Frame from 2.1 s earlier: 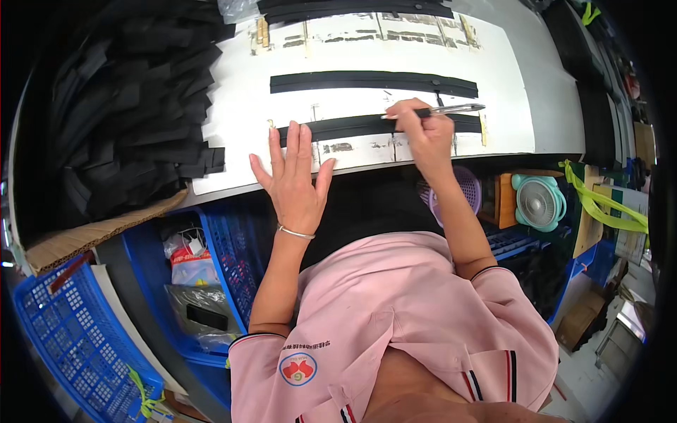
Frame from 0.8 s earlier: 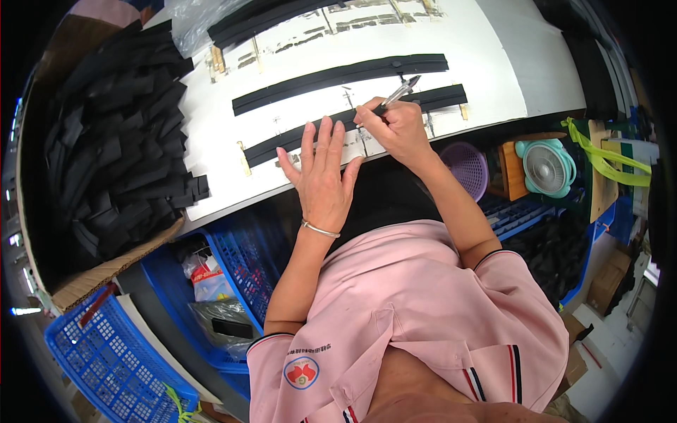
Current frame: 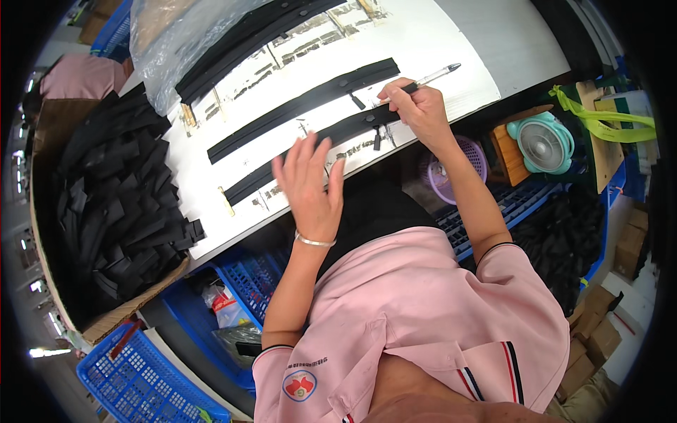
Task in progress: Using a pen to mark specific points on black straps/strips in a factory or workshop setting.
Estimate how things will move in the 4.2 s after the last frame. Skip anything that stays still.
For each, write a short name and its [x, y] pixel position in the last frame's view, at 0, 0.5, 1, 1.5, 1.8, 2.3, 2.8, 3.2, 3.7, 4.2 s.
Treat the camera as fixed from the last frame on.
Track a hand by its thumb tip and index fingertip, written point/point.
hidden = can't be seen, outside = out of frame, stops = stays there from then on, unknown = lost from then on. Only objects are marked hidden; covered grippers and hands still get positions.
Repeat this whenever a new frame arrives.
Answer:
clear pen with black grip: [418, 84] [456, 84] [415, 94] [407, 96] [412, 98] [440, 92] [434, 91] [429, 91] [371, 170] [435, 142]
black zipper strip: [301, 104] [301, 104] [301, 104] [301, 104] [301, 104] [301, 104] [283, 78] stops
black zipper strip: [332, 135] [314, 155] [313, 155] [314, 154] [315, 153] [318, 151] [284, 115] [278, 117] stops
black zipper strip: hidden hidden hidden hidden hidden hidden hidden hidden [266, 170] [315, 147]
left hand: [336, 163]/[329, 141] [376, 129]/[371, 124] [375, 127]/[372, 122] [374, 125]/[371, 123] [376, 125]/[372, 122] [378, 140]/[372, 119] [263, 146]/[270, 118] [166, 220]/[163, 211] [342, 143]/[326, 113] [302, 192]/[272, 166]
right hand: [389, 87]/[380, 97] [419, 82]/[406, 89] [386, 97]/[382, 105] [379, 100]/[379, 105] [385, 107]/[388, 114] [412, 97]/[407, 112] [406, 93]/[398, 100] [392, 91]/[383, 91] [354, 151]/[348, 126] [417, 120]/[411, 100]

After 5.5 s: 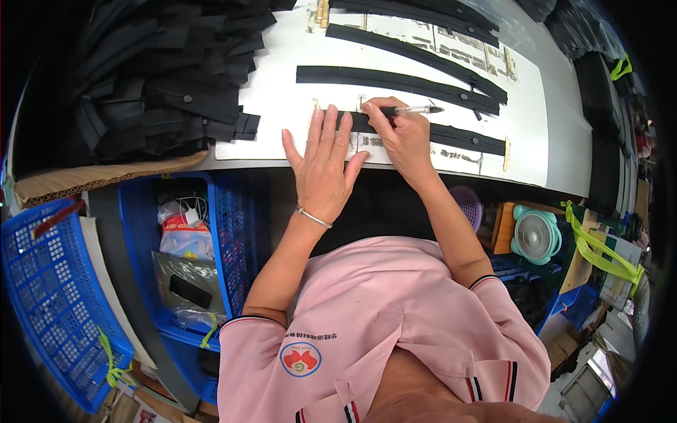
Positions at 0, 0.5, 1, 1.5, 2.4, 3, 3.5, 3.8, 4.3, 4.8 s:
clear pen with black grip: [403, 110] [390, 110] [466, 120] [459, 119] [477, 127] [507, 135] [499, 136] [501, 139] [517, 153] [494, 148]
black zipper strip: [433, 133] [427, 132] [412, 129] [413, 130] [414, 130] [395, 128] [403, 128] [408, 128] [412, 123] [414, 88]
left hand: [362, 154]/[347, 117] [360, 155]/[348, 116] [354, 155]/[343, 116] [412, 164]/[411, 123] [405, 160]/[409, 131] [451, 150]/[457, 133] unknown
right hand: [367, 109]/[367, 112] [366, 119]/[365, 122] [439, 113]/[433, 118] [434, 113]/[429, 117] [450, 129]/[442, 136] [490, 128]/[479, 132] [483, 128]/[478, 130] [483, 134]/[477, 140] [497, 138]/[487, 135] [486, 126]/[487, 111]

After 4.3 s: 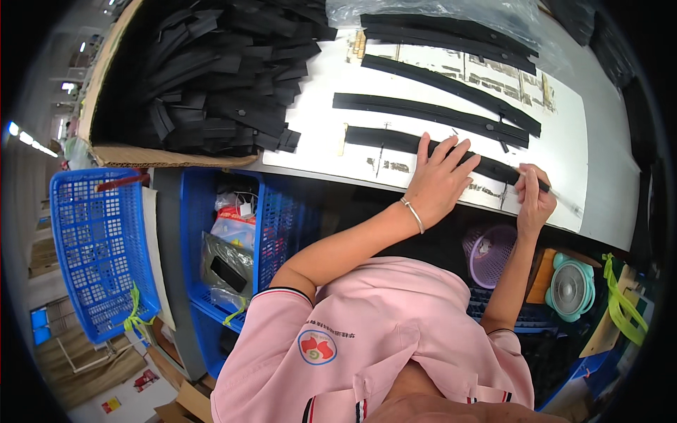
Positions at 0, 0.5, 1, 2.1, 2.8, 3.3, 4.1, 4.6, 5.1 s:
clear pen with black grip: [548, 189] [523, 182] [522, 179] [514, 220] [430, 132] [429, 134] [494, 147] [487, 144] [475, 146]
black zipper strip: [442, 151] [446, 116] stops
black zipper strip: hidden hidden hidden [441, 154] [449, 156] [455, 158] [441, 154] stops
left hand: [467, 181]/[475, 160] [314, 132]/[337, 113] [331, 125]/[333, 116] [388, 180]/[367, 137] unknown
right hand: [528, 171]/[519, 169] [515, 158]/[518, 142] [515, 158]/[517, 142] [520, 196]/[529, 181] [396, 132]/[401, 143] [394, 137]/[397, 144] [464, 138]/[462, 145] [459, 139]/[460, 146] [454, 146]/[454, 154]

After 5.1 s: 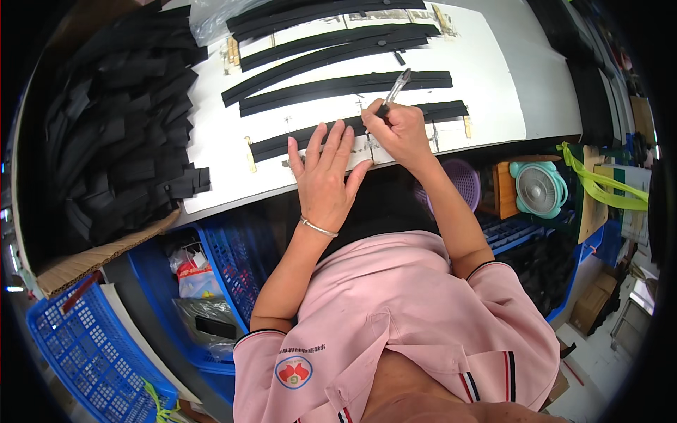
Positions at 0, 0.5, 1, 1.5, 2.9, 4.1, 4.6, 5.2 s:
clear pen with black grip: [387, 103] [463, 88] [463, 93] [459, 96] [484, 105] [482, 103] [369, 170] [464, 151]
black zipper strip: [345, 86] [345, 86] [345, 86] [345, 86] [340, 59] stops
black zipper strip: [358, 126] [355, 127] [356, 126] [354, 129] [347, 80] [344, 89] stops
black zipper strip: hidden hidden hidden hidden hidden [172, 150] [255, 156] [358, 128]
left hand: [366, 164]/[350, 133] [357, 166]/[344, 134] [348, 164]/[342, 133] [418, 123]/[417, 113] [392, 107]/[388, 76] [251, 140]/[252, 132] [327, 164]/[298, 125] [320, 174]/[285, 137]
right hand: [365, 112]/[368, 119] [439, 90]/[433, 98] [440, 91]/[434, 100] [434, 94]/[431, 102] [460, 101]/[452, 104] [458, 96]/[450, 100] [366, 156]/[363, 132] [456, 137]/[459, 114]

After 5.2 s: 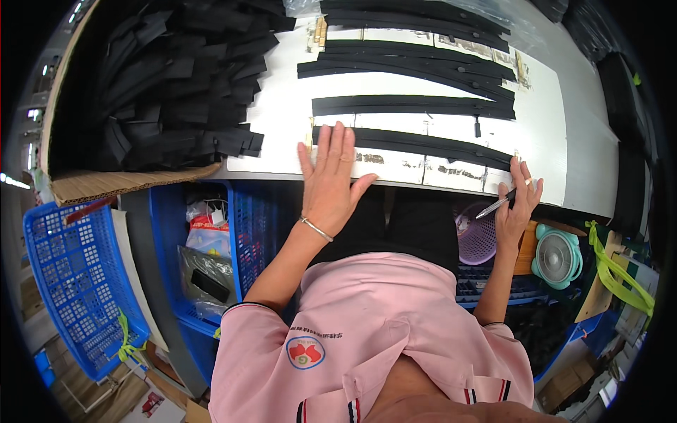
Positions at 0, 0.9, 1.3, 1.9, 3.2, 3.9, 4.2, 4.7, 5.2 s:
clear pen with black grip: [505, 199] [405, 129] [402, 130] [410, 134] [457, 140] [521, 155] [515, 154] [515, 159] [531, 169]
black zipper strip: [418, 144] [433, 148] [429, 149] [437, 149] [418, 146] [406, 142] [419, 146] [422, 147] [415, 145]
left hand: [369, 175]/[349, 130] [367, 172]/[345, 130] [369, 175]/[345, 131] [366, 174]/[343, 132] [409, 191]/[404, 148] [445, 174]/[451, 149] [473, 160]/[476, 153] [473, 161]/[477, 154] [451, 154]/[475, 131]
right hand: [502, 183]/[512, 163] [368, 127]/[372, 131] [367, 128]/[371, 129] [372, 142]/[369, 143] [430, 141]/[431, 147] [501, 142]/[492, 143] [494, 141]/[488, 142] [493, 150]/[489, 154] [509, 158]/[502, 164]

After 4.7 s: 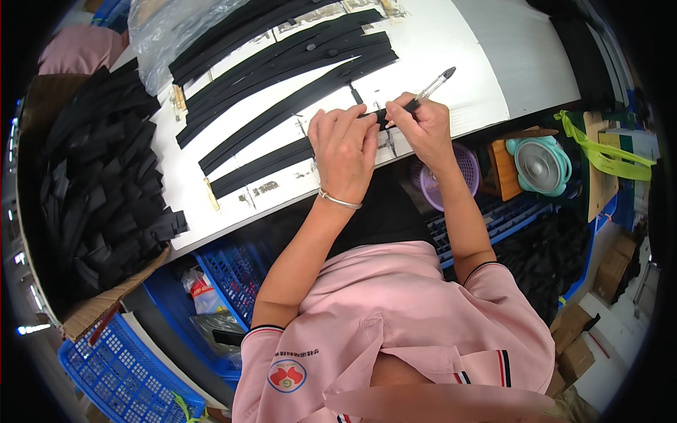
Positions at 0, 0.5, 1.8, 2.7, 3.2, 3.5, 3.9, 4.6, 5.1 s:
clear pen with black grip: [419, 99] [445, 100] [439, 90] [403, 93] [379, 114] [378, 115] [375, 119] [375, 119] [396, 154]
black zipper strip: [305, 150] [307, 146] [293, 101] stops
black zipper strip: hidden hidden hidden hidden hidden hidden hidden [108, 212] [237, 166]
left hand: [372, 128]/[372, 119] [348, 134]/[358, 97] [53, 178]/[49, 188] [75, 207]/[66, 214] [80, 184]/[76, 189] [93, 187]/[85, 193] [93, 193]/[85, 198] [131, 180]/[129, 176] [288, 149]/[291, 141]
right hand: [387, 106]/[387, 111] [414, 101]/[410, 112] [409, 89]/[402, 95] [359, 92]/[350, 85] [337, 111]/[329, 103] [336, 112]/[328, 105] [334, 115]/[326, 107] [330, 116]/[323, 107] [368, 130]/[362, 115]

